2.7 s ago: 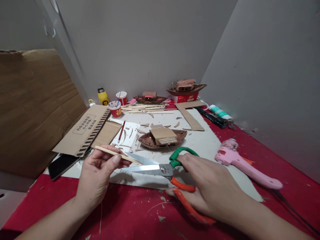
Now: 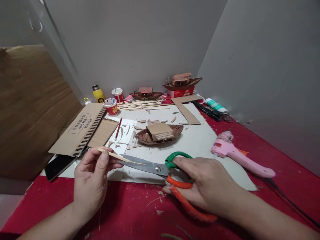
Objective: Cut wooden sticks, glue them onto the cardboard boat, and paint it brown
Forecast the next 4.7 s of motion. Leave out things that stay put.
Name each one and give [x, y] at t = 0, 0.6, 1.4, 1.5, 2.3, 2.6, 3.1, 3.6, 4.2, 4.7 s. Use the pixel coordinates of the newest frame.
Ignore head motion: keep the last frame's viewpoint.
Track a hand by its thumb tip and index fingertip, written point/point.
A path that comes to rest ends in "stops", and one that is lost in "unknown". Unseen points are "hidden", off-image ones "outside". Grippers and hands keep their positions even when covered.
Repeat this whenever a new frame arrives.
scissors with green and orange handles: [159, 169] [158, 171] [163, 165] [162, 162] [147, 171] stops
flat wooden stick: [117, 156] [116, 157] [119, 159] [116, 159] [132, 166] [139, 171] [141, 173] [140, 165] [152, 171] [149, 189]
left hand: [108, 150]/[108, 152] [108, 150]/[108, 153] [110, 151]/[112, 154] [105, 149]/[108, 153] [131, 159]/[125, 163] [141, 165]/[134, 167] [143, 167]/[142, 173] [135, 158]/[134, 162] [149, 177]/[146, 180] [154, 191]/[152, 200]
right hand: [165, 181]/[179, 178] [163, 185]/[178, 181] [165, 179]/[181, 181] [165, 177]/[181, 179] [154, 192]/[155, 185] [152, 186]/[165, 207] [147, 180]/[150, 199] [144, 180]/[157, 192] [153, 166]/[159, 172] [147, 177]/[153, 185]

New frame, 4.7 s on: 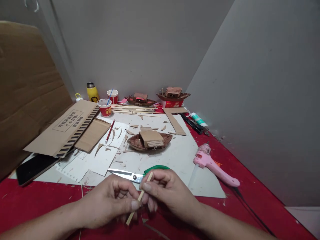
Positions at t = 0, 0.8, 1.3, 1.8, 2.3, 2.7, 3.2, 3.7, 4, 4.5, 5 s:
scissors with green and orange handles: [136, 177] [137, 176] [135, 177] [138, 170] [146, 169] [144, 175] [142, 175] [143, 175] [144, 176] [144, 174] [143, 173]
flat wooden stick: [140, 198] [132, 183] [122, 164] [115, 157] [104, 152] stops
left hand: [146, 200]/[142, 210] [136, 192]/[133, 196] [128, 168]/[127, 169] [120, 160]/[119, 159] [112, 155]/[110, 153] [113, 157]/[108, 153] [114, 157]/[107, 152] [112, 155]/[106, 151] [113, 156]/[107, 152] [111, 151]/[109, 148] [110, 151]/[107, 148]
right hand: [140, 186]/[143, 193] [147, 179]/[144, 177] [164, 191]/[151, 182] [161, 190]/[157, 188] [153, 196]/[158, 191] [149, 196]/[153, 182] [151, 189]/[157, 183] [153, 188]/[161, 184] [154, 187]/[164, 187] [151, 189]/[163, 187] [148, 189]/[158, 181]

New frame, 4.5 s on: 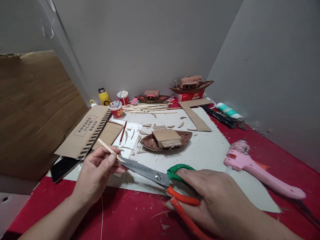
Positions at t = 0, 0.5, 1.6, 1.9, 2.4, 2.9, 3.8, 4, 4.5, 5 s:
scissors with green and orange handles: [160, 177] [158, 175] [159, 178] [159, 178] [157, 176] [158, 177] [157, 177] [159, 172] [146, 201] [140, 206]
flat wooden stick: [115, 154] [116, 155] [120, 159] [119, 159] [119, 161] [118, 160] [121, 162] [122, 165] [103, 153] [111, 152]
left hand: [121, 155]/[119, 151] [119, 154]/[117, 151] [120, 155]/[121, 155] [121, 155]/[121, 154] [118, 153]/[117, 152] [118, 153]/[117, 155] [122, 154]/[120, 155] [118, 153]/[117, 154] [103, 144]/[101, 143] [114, 142]/[112, 140]
right hand: [168, 194]/[182, 192] [165, 193]/[176, 185] [165, 191]/[173, 183] [165, 191]/[176, 186] [164, 191]/[176, 186] [164, 191]/[175, 186] [164, 193]/[181, 192] [166, 189]/[181, 190] [167, 216]/[173, 212] [162, 228]/[160, 211]

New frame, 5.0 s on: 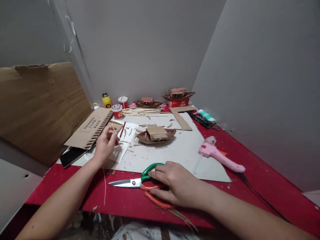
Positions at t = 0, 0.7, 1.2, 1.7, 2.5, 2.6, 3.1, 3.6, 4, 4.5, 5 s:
flat wooden stick: [117, 137] [119, 141] [121, 143] [124, 144] stops
red paper cup of brown paint: [117, 111] [117, 111] [117, 111] [117, 109] [122, 111] [122, 112] [155, 156] [157, 160] [153, 155] [154, 154] [151, 153]
blue paintbrush: [121, 103] [121, 103] [121, 103] [120, 101] [123, 97] [123, 96] [164, 137] [175, 145] [172, 144] [168, 144] [174, 142]
left hand: [118, 132]/[117, 132] [124, 142]/[122, 138] [119, 136]/[118, 133] [117, 105]/[113, 101] unknown
right hand: [151, 190]/[151, 182] [151, 190]/[149, 185] [150, 184]/[150, 184] [153, 182]/[156, 182] [157, 172]/[156, 172] [163, 163]/[159, 165] [173, 136]/[163, 135] [173, 145]/[169, 151] [171, 147]/[165, 154] [173, 145]/[167, 152] [179, 141]/[174, 147]

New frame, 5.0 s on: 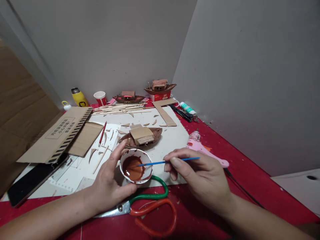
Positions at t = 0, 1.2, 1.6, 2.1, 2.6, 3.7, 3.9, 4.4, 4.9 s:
red paper cup of brown paint: [136, 168] [129, 161] [114, 158] [108, 153] [107, 154] [102, 134] [108, 120] [116, 112] [119, 115]
blue paintbrush: [165, 162] [160, 147] [172, 131] [169, 132] [169, 134] [182, 130] stops
left hand: [133, 179]/[125, 141] [133, 170]/[122, 137] [119, 164]/[106, 136] [113, 159]/[98, 133] [112, 163]/[96, 135] [109, 139]/[90, 116] [115, 125]/[98, 105] [123, 117]/[110, 98] [113, 119]/[108, 108]
right hand: [171, 158]/[164, 163] [172, 134]/[168, 141] [186, 122]/[182, 129] [179, 125]/[178, 130] [176, 126]/[174, 132] [185, 120]/[183, 128] [185, 120]/[184, 128] [187, 118]/[182, 128] [188, 119]/[184, 128]

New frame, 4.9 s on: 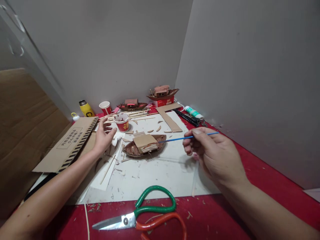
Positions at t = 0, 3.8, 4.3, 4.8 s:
thin wood sliver: [87, 221] [87, 221] outside hidden
left hand: [117, 128]/[112, 118] [110, 148]/[108, 148] [88, 232]/[100, 221] [94, 208]/[96, 207]

